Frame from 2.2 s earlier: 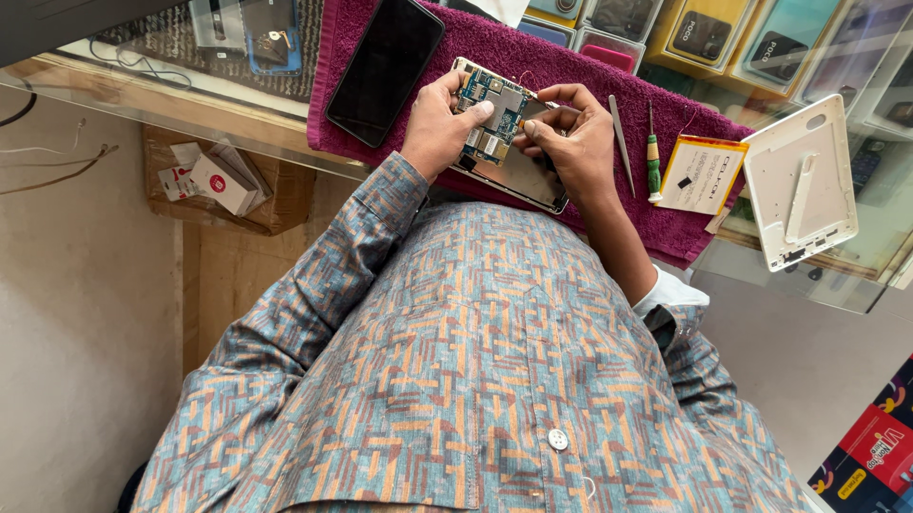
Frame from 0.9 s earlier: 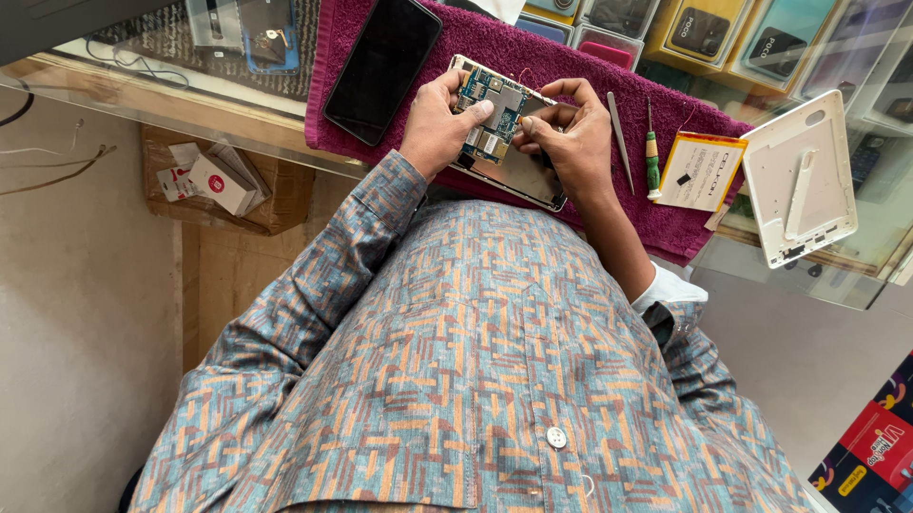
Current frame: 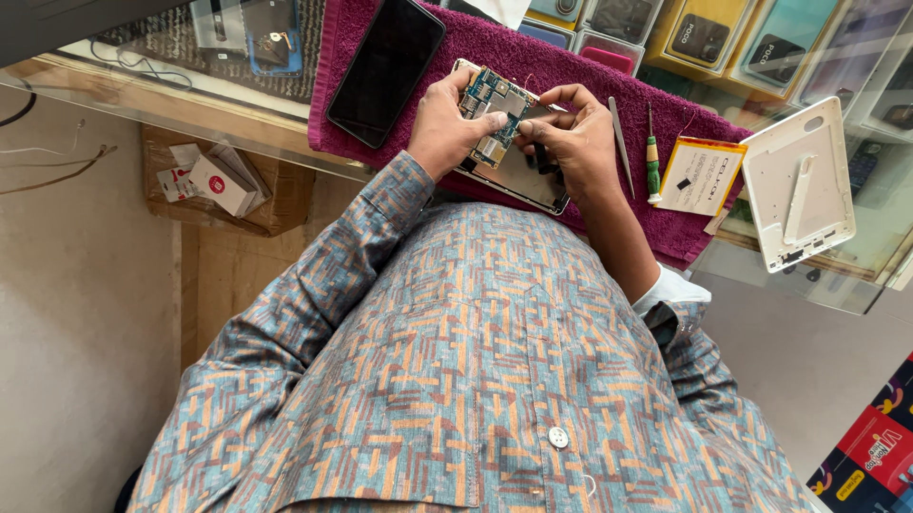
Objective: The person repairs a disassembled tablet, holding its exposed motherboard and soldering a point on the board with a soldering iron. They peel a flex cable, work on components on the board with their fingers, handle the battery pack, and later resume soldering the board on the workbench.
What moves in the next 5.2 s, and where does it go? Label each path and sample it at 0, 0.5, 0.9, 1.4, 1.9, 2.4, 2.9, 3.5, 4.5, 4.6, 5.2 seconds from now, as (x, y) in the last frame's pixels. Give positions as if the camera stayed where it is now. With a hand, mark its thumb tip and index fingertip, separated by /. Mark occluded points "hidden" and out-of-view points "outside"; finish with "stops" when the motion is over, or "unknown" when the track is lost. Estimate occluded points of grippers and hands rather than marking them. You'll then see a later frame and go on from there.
opened white tablet with exposed motherboard: (516, 138) (516, 139) (514, 138) (514, 138) (514, 137) (514, 136) (519, 138) (517, 131) (515, 120) stops
flat yellow-edged battery pack: (700, 177) (700, 177) (700, 177) (700, 177) (700, 177) (700, 177) (700, 177) (706, 168) (540, 185) (529, 190) (467, 178)
left hand: (508, 115)/(495, 94) (513, 119)/(496, 88) (516, 121)/(501, 91) (514, 119)/(500, 88) (511, 113)/(499, 89) (497, 100)/(486, 85) (486, 99)/(472, 56) (470, 106)/(460, 57) (497, 167)/(505, 150) (495, 159)/(504, 148) (424, 153)/(428, 141)
right hand: (525, 120)/(544, 96) (525, 117)/(539, 89) (522, 116)/(540, 87) (522, 115)/(539, 76) (538, 99)/(543, 74) (548, 111)/(558, 84) (567, 141)/(573, 126) (675, 165)/(752, 160) (549, 175)/(555, 160) (535, 180)/(541, 166) (540, 188)/(547, 175)

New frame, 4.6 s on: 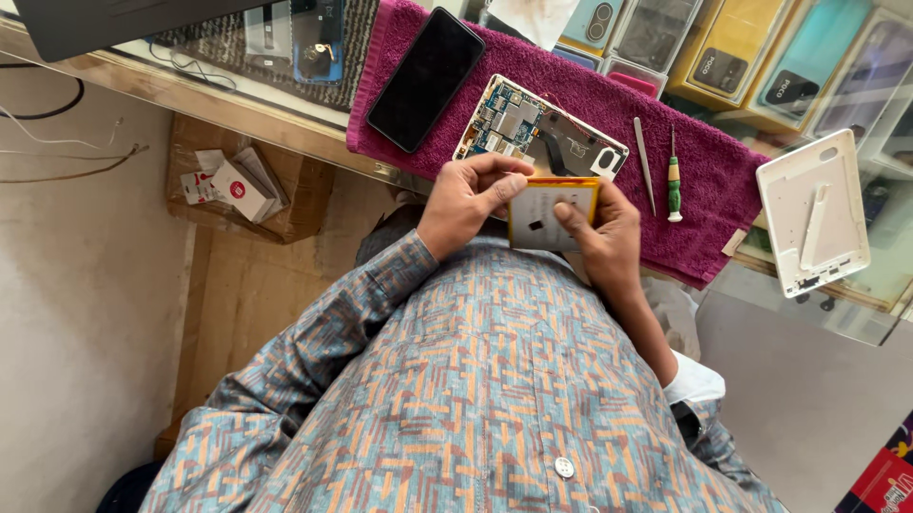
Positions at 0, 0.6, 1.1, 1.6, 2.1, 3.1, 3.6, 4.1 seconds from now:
opened white tablet with exposed motherboard: (541, 144) (541, 144) (539, 147) (561, 145) (552, 148) (549, 149) stops
flat yellow-edged battery pack: (552, 214) (490, 199) (450, 214) (464, 216) (484, 209) (506, 204) (489, 214) (482, 210)
left hand: (518, 182)/(527, 172) (447, 173)/(451, 162) (419, 174)/(421, 167) (440, 165)/(444, 163) (473, 151)/(474, 149) (498, 151)/(501, 151) (495, 159)/(495, 151) (502, 151)/(508, 148)
right hand: (557, 205)/(563, 191) (560, 213)/(567, 201) (540, 225)/(579, 120) (531, 209)/(614, 135) (527, 203)/(618, 135) (568, 198)/(607, 173) (559, 199)/(604, 179) (571, 175)/(589, 167)

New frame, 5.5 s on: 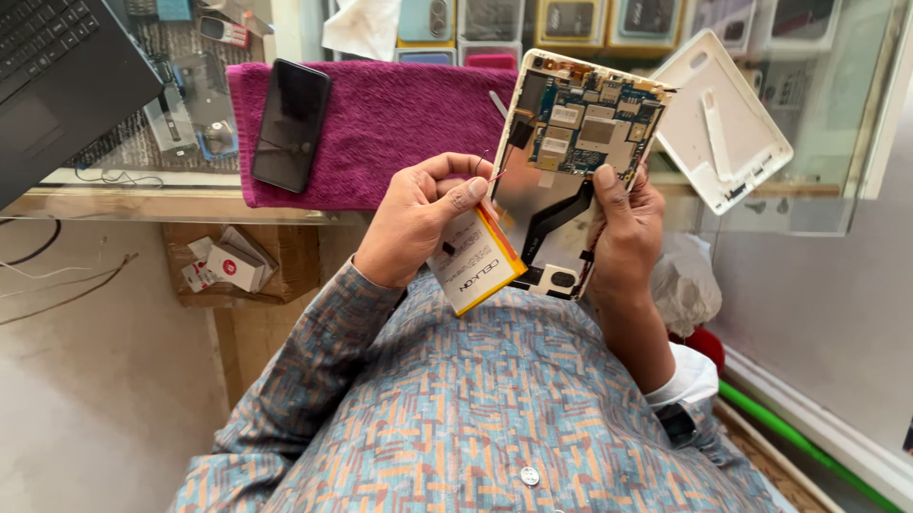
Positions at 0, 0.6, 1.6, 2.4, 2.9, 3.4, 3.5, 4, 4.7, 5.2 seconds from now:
opened white tablet with exposed motherboard: (573, 174) (598, 366) outside outside outside outside outside outside stops
flat yellow-edged battery pack: (472, 258) (445, 340) outside outside outside outside outside outside outside outside
left hand: (480, 183)/(488, 173) (481, 277)/(486, 277) outside outside outside outside outside outside outside outside
right hand: (605, 171)/(595, 161) (643, 400)/(638, 385) outside outside outside outside outside outside outside outside

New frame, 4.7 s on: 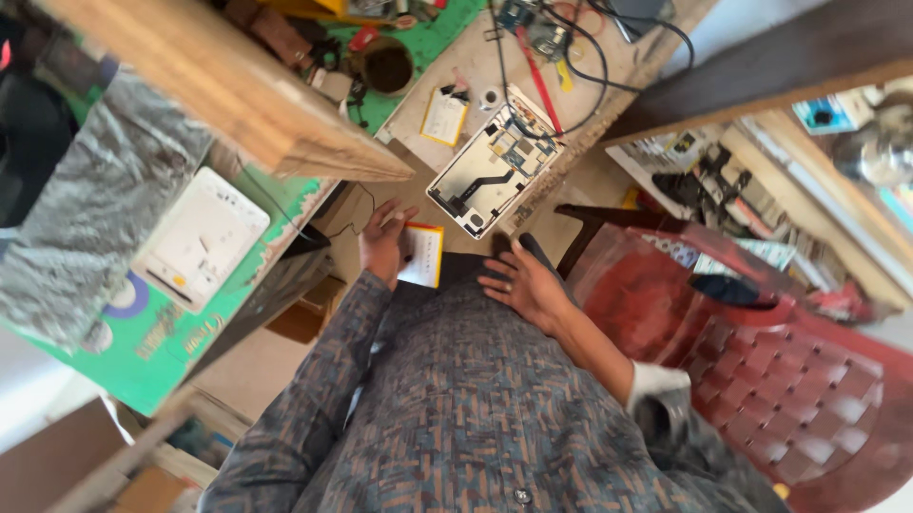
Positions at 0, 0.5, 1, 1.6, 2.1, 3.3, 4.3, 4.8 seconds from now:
flat yellow-edged battery pack: (419, 255) (442, 318) (534, 295) (548, 301) (525, 279) (526, 235) (560, 273) (557, 267)
left hand: (403, 199)/(404, 182) (406, 281)/(414, 279) (494, 253)/(495, 249) (512, 273)/(465, 238) (423, 343)/(413, 342) (482, 335)/(469, 341) (540, 211)/(522, 216) (507, 220)/(493, 214)
right hand: (507, 225)/(488, 241) (584, 254)/(578, 255) outside (519, 249)/(507, 244) (559, 258)/(555, 241) (544, 215)/(545, 205) (590, 274)/(583, 264) (585, 267)/(575, 258)

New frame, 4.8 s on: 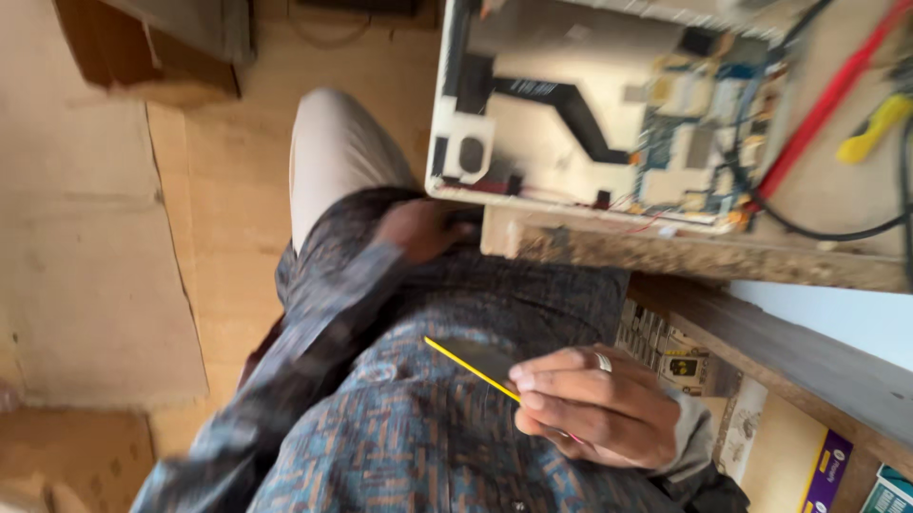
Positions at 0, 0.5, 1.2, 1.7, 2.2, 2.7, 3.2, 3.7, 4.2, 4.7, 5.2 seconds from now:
flat yellow-edged battery pack: (482, 368) (552, 363) (521, 356) (490, 320) (475, 277) (472, 251) (471, 213) (452, 212) (498, 199) (517, 192) (517, 196)
blue and yellow soldering iron: hidden hidden hidden hidden hidden hidden hidden hidden hidden outside (879, 417)
left hand: (474, 229)/(467, 206) (579, 353)/(571, 295) (569, 293)/(588, 270) (575, 260)/(554, 245) (546, 213)/(528, 195) (565, 185)/(545, 171) (583, 145)/(571, 134) (565, 150)/(543, 133) (606, 140)/(581, 133) (615, 140)/(592, 131) (609, 142)/(591, 139)
right hand: (518, 418)/(528, 392) (644, 343)/(656, 329) (609, 276)/(624, 267) (643, 256)/(654, 240) outside outside outside outside outside outside/(910, 414) (901, 467)/(859, 423)

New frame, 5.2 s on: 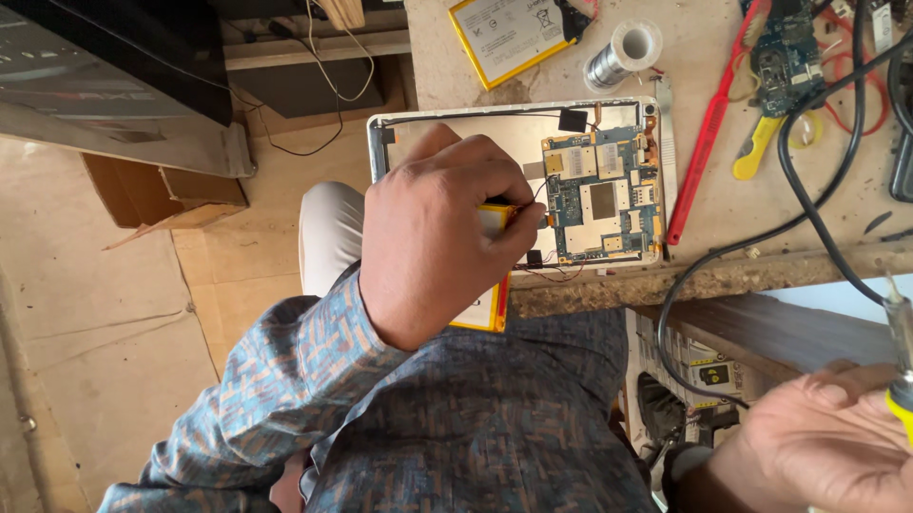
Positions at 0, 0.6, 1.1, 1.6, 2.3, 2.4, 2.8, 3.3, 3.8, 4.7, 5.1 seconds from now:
blue and yellow soldering iron: (903, 399) (651, 354) (643, 328) (641, 322) (792, 412) (814, 425) (910, 482) (680, 317) (651, 316) stops
right hand: outside/(885, 410) (653, 355)/(689, 333) (639, 343)/(654, 317) (651, 319)/(670, 291) unknown

